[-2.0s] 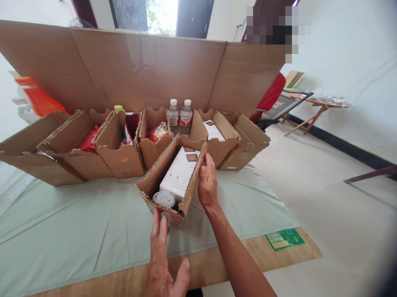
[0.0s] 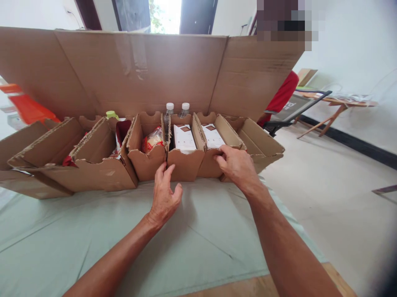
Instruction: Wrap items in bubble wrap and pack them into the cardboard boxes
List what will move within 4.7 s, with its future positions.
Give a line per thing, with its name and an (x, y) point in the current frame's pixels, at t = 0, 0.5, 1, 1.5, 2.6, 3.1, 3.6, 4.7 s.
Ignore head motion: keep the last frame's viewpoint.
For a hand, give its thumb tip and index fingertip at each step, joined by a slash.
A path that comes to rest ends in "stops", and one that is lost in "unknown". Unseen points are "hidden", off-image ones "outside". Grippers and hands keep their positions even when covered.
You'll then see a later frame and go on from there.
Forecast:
cardboard box with white carton and bubble wrap roll: (185, 152) (183, 138) stops
cardboard box with clear and red cracker bag: (149, 148) (149, 148) (141, 175) (186, 234) (198, 188) stops
strip of clear bubble wrap: hidden hidden hidden hidden hidden outside outside (148, 263)
left hand: (176, 184)/(175, 165) (161, 223)/(165, 202) (96, 261)/(103, 245) (129, 248)/(123, 213) (131, 248)/(133, 217) outside (4, 260)/(16, 255) (109, 275)/(123, 272)
right hand: (216, 155)/(215, 155) (170, 161)/(166, 143) (156, 200)/(152, 202) unknown

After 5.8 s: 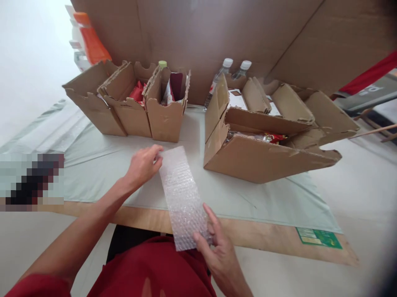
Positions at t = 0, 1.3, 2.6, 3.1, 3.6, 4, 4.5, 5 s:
cardboard box with clear and red cracker bag: (261, 148) (261, 148) (261, 148) (261, 148) (270, 150) (275, 149) (282, 141) (273, 159)
strip of clear bubble wrap: (184, 198) (178, 183) (172, 198) (221, 222) (345, 146) (297, 160) (287, 163) (289, 173)
left hand: (158, 159)/(162, 153) (167, 209)/(173, 196) (162, 200)/(163, 186) (205, 203)/(216, 172) (230, 163)/(242, 166) (230, 161)/(246, 164) (228, 160)/(242, 136) (224, 172)/(212, 150)
right hand: (200, 229)/(202, 204) (187, 206)/(179, 202) (183, 204)/(178, 197) (228, 214)/(225, 214) (384, 139)/(361, 143) (328, 163)/(317, 163) (323, 162)/(328, 156) (282, 183)/(281, 181)

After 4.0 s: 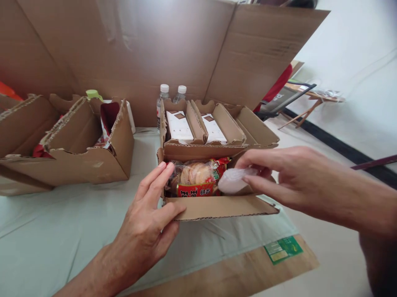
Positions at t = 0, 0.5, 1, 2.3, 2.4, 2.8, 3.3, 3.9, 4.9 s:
cardboard box with clear and red cracker bag: (210, 183) (209, 179) (211, 195) (158, 194) (162, 199) (145, 191) (142, 155) (139, 137) (139, 137)
strip of clear bubble wrap: (237, 181) (231, 184) (234, 195) hidden hidden hidden hidden hidden hidden
left hand: (167, 210)/(183, 213) (164, 211)/(164, 187) (170, 218)/(157, 187) (136, 213)/(133, 185) (138, 218)/(135, 188) (120, 209)/(126, 179) (125, 228)/(124, 202) (155, 194)/(154, 169) outside/(37, 262)
right hand: (258, 183)/(253, 179) (255, 181)/(258, 170) (230, 212)/(231, 203) (179, 228)/(182, 220) (182, 229)/(186, 222) (167, 225)/(173, 223) (157, 184)/(164, 184) (162, 178)/(158, 174) unknown

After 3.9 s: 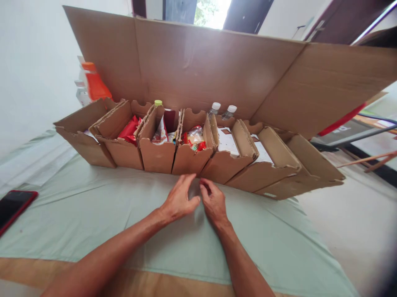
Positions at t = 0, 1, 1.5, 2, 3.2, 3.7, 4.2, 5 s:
cardboard box with white and maroon pouches: (160, 140) hidden hidden (195, 237) (219, 184) stops
strip of clear bubble wrap: hidden hidden hidden hidden outside (27, 153) outside (145, 264)
left hand: (196, 198)/(198, 175) (105, 238)/(111, 219) unknown

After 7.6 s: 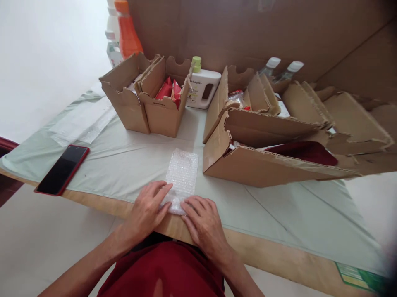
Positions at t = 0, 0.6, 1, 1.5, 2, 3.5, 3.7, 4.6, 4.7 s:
cardboard box with white and maroon pouches: (276, 153) (276, 153) (276, 153) (276, 153) (284, 155) (221, 191) (190, 155) (205, 162) (213, 159)
strip of clear bubble wrap: (181, 183) (178, 189) (174, 194) (190, 224) (326, 162) (219, 197) (195, 160) (197, 166) (205, 162)
left hand: (166, 200)/(174, 187) (168, 211)/(177, 194) (164, 194)/(165, 176) (186, 224)/(186, 193) (245, 163)/(258, 167) (183, 198)/(178, 199) (161, 182)/(151, 168) (177, 168)/(159, 147) (188, 167)/(170, 147)
right hand: (189, 214)/(181, 208) (189, 210)/(183, 200) (186, 205)/(180, 195) (203, 243)/(198, 218) (390, 157)/(355, 160) (257, 211)/(261, 186) (228, 185)/(228, 173) (235, 193)/(235, 172) (237, 190)/(237, 171)

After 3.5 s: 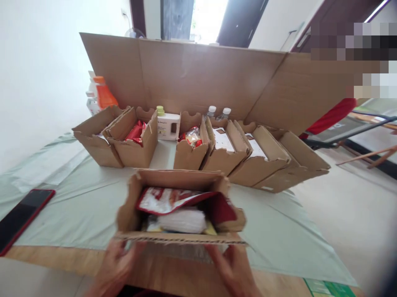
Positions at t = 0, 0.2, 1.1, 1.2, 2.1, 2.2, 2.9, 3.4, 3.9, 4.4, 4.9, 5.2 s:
cardboard box with white and maroon pouches: (180, 214) (146, 184) (165, 188) (172, 184) (160, 167) (161, 170) (163, 142) (162, 136) stops
cardboard box with red snack packets: (135, 138) (135, 138) (135, 138) (135, 138) (135, 138) (135, 138) (135, 138) (135, 138) (135, 138) (135, 138) (118, 155) (138, 209)
strip of clear bubble wrap: (182, 221) (157, 187) (162, 192) (170, 187) (152, 170) (153, 173) (159, 140) (158, 134) (158, 134) (158, 134) hidden hidden
left hand: (144, 228)/(142, 230) (117, 214)/(112, 202) (138, 198)/(123, 179) (148, 195)/(135, 178) (133, 184)/(140, 173) (128, 204)/(133, 196) (164, 170)/(164, 163) (161, 154)/(165, 138) (162, 143)/(168, 142) (159, 171)/(167, 153) (86, 230)/(94, 223) (89, 225)/(93, 212)
right hand: (206, 228)/(210, 203) (176, 207)/(179, 196) (190, 214)/(195, 194) (193, 210)/(197, 192) (172, 231)/(177, 203) (171, 235)/(173, 208) (178, 213)/(173, 197) (203, 157)/(205, 140) (202, 154)/(201, 154) (177, 147)/(172, 142) (117, 163)/(119, 168) (193, 207)/(184, 196)

